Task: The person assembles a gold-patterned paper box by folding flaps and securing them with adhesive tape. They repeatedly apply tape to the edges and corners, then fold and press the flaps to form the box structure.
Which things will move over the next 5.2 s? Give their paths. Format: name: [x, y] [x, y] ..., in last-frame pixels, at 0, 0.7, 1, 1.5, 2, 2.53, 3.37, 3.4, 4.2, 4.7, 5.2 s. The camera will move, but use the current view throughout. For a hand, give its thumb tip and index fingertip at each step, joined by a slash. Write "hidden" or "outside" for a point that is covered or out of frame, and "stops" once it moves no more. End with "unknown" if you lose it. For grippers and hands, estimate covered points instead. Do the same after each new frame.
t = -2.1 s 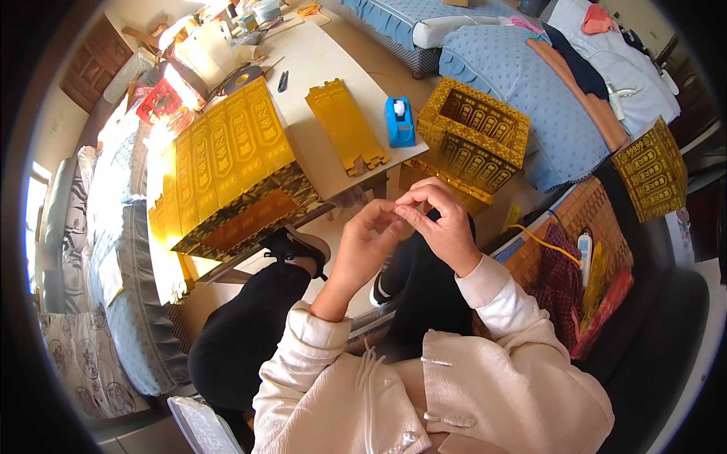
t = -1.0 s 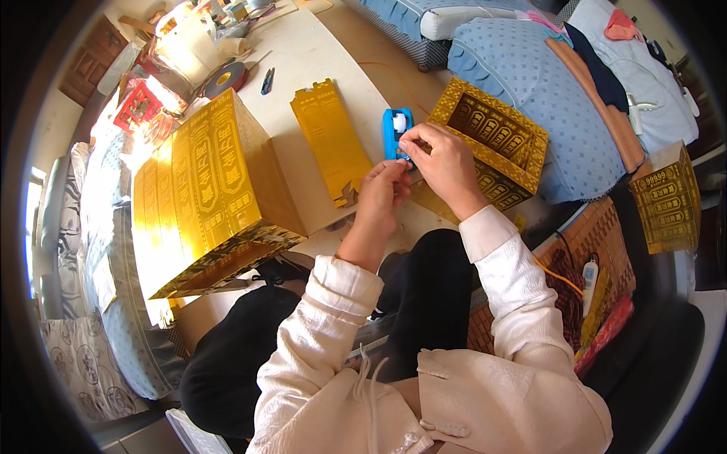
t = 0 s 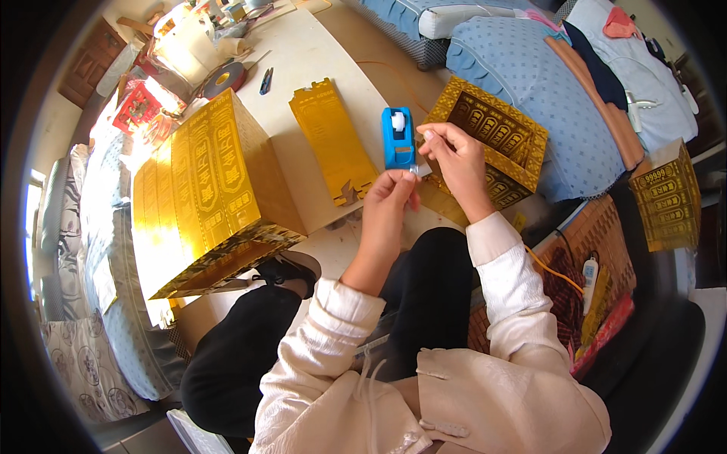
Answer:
gold patterned paper box: [211, 195] [211, 195] [211, 195] [211, 195] [211, 195] [211, 195] [211, 195] [211, 195] [205, 209] [199, 216] [192, 222]
strip of clear tape: [418, 170] [359, 254] [343, 270] [233, 297] [239, 339] [188, 334] [203, 299] [203, 298] [205, 287] stops
left hand: [409, 174]/[416, 181] [356, 256]/[363, 258] [336, 276]/[343, 276] [231, 312]/[242, 301] [186, 346]/[191, 335] [150, 331]/[144, 327] [174, 305]/[167, 304] [174, 304]/[167, 302] [174, 291]/[169, 289] stops
right hand: [426, 134]/[418, 130] [427, 162]/[426, 161] [425, 159]/[432, 150] [339, 281]/[332, 255] [270, 325]/[273, 319] [226, 336]/[226, 332] [231, 305]/[233, 303] [231, 304]/[233, 301] [232, 285]/[242, 280] [230, 278]/[243, 278] [229, 276]/[242, 276]

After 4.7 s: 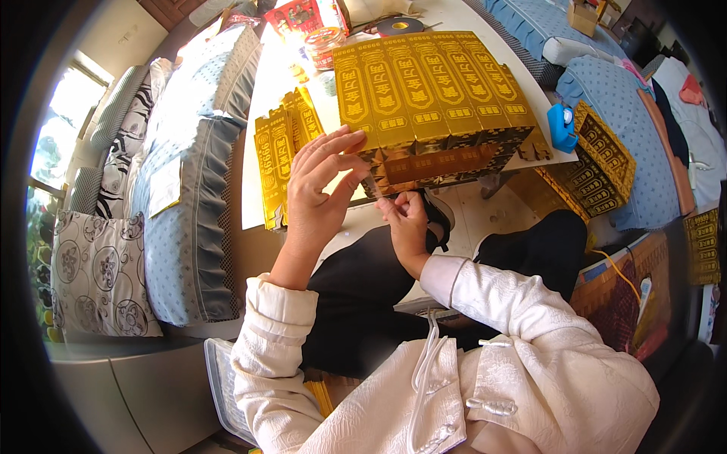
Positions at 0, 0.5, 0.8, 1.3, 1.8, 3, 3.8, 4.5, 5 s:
strip of clear tape: [374, 187] [373, 185] [371, 199] [386, 205] [371, 222] [378, 195] [374, 188] [374, 184] [375, 177]
left hand: [363, 172]/[360, 165] [361, 173]/[362, 166] [363, 172]/[363, 165] [364, 198]/[363, 191] [367, 213]/[364, 207] [365, 187]/[368, 177] [364, 176]/[365, 169] [364, 170]/[364, 163] [361, 162]/[364, 157]
right hand: [382, 198]/[395, 202] [380, 195]/[394, 200] [389, 210]/[393, 209] [399, 218]/[400, 206] [377, 234]/[381, 205] [384, 205]/[396, 199] [379, 196]/[393, 201] stops

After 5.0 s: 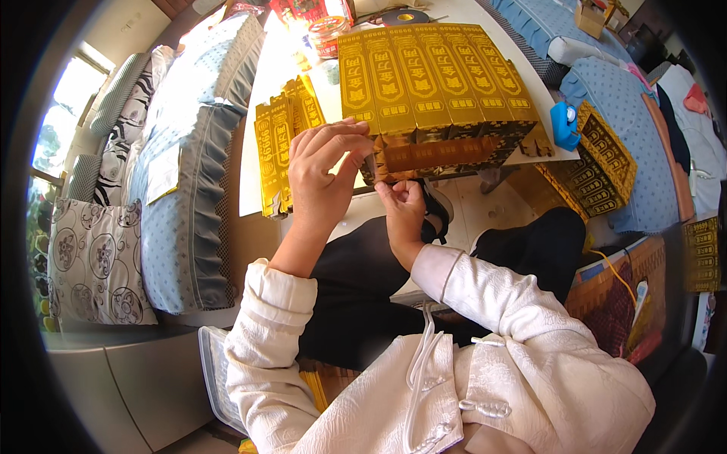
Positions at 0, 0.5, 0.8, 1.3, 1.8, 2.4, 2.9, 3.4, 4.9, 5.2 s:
gold patterned paper box: [434, 101] [433, 101] [434, 101] [432, 96] [422, 95] [429, 98] [430, 98] [428, 95] [425, 93] [423, 89]
left hand: [361, 151]/[365, 145] [361, 148]/[365, 143] [362, 147]/[366, 142] [371, 146]/[370, 140] [370, 145]/[371, 141] [366, 146]/[367, 141] [364, 151]/[364, 146] [370, 167]/[368, 164] [376, 178]/[371, 180] [378, 176]/[373, 177]
right hand: [379, 182]/[393, 189] [378, 183]/[391, 189] [379, 182]/[387, 192] [392, 179]/[399, 163] [394, 174]/[395, 166] [391, 172]/[397, 161] [395, 169]/[397, 161] [399, 170]/[402, 161] [387, 156]/[393, 147] [395, 152]/[398, 143]

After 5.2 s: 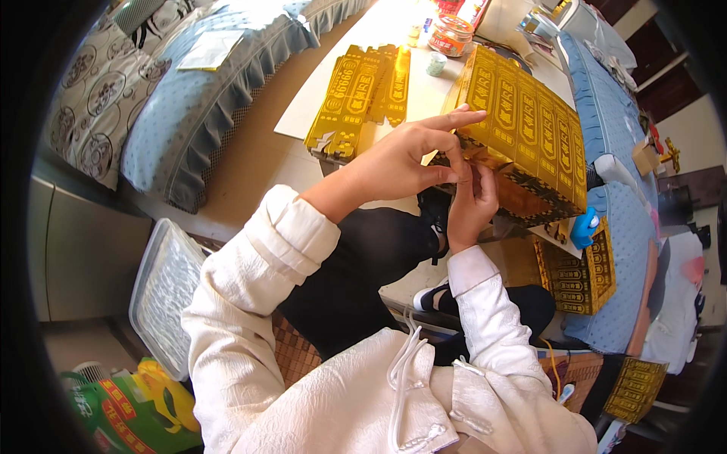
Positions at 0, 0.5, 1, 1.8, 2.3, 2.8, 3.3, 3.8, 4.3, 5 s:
left hand: [453, 177]/[452, 176] [455, 179]/[452, 178] [454, 178]/[453, 177] [451, 175]/[453, 174] [451, 163]/[454, 160] [453, 147]/[457, 144] [453, 140]/[461, 140] [454, 140]/[460, 140] [452, 138]/[462, 137] [459, 131]/[465, 125]

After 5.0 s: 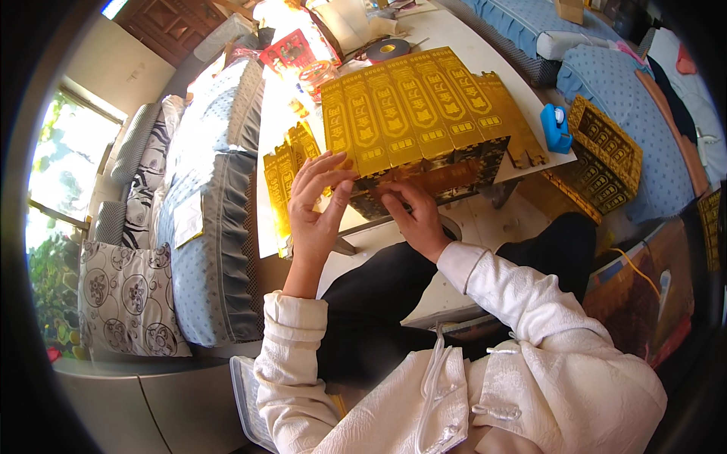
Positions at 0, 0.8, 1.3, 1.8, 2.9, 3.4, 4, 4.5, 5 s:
gold patterned paper box: [411, 126] [412, 131] [412, 129] [412, 129] [379, 144] [370, 157] [384, 166] stops
left hand: [345, 179]/[346, 170] [353, 178]/[356, 172] [335, 164]/[337, 153] [312, 166]/[342, 156] [253, 179]/[291, 159] [270, 203]/[284, 196] [322, 254]/[333, 233] [329, 250]/[323, 235] [322, 251]/[324, 234]
right hand: [383, 198]/[384, 188] [381, 218]/[382, 187] [422, 224]/[416, 205] [493, 152]/[491, 128] [460, 211]/[466, 159] [470, 180]/[470, 155] [471, 179]/[466, 157] [470, 221]/[480, 187] [464, 228]/[476, 190]

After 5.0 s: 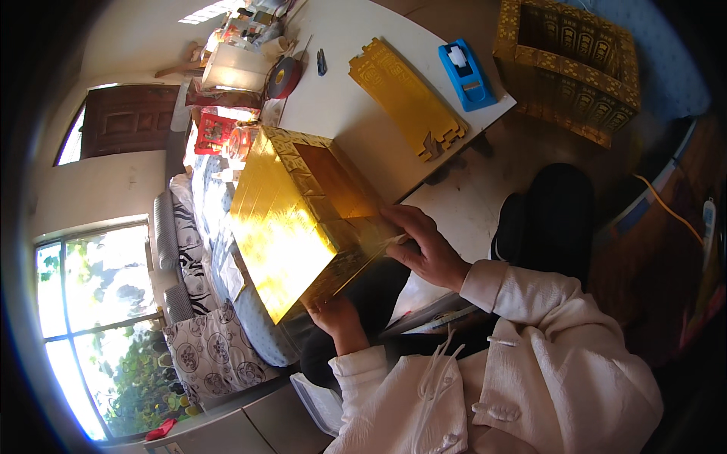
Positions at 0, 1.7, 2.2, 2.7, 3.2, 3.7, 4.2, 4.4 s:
gold patterned paper box: [309, 219] [261, 179] [267, 175] [265, 176] [256, 185] [256, 188] [249, 193] [250, 182]
left hand: [304, 293]/[304, 275] [300, 239]/[265, 220] [317, 229]/[260, 224] [315, 229]/[261, 223] [316, 227]/[266, 220] [315, 229]/[264, 220] [310, 232]/[255, 222] [313, 224]/[274, 211]
right hand: [389, 252]/[385, 211] [350, 164]/[319, 131] [360, 158]/[339, 123] [347, 177]/[327, 130] [311, 237]/[261, 186] [311, 238]/[270, 191] [311, 234]/[258, 202] [322, 231]/[271, 215]

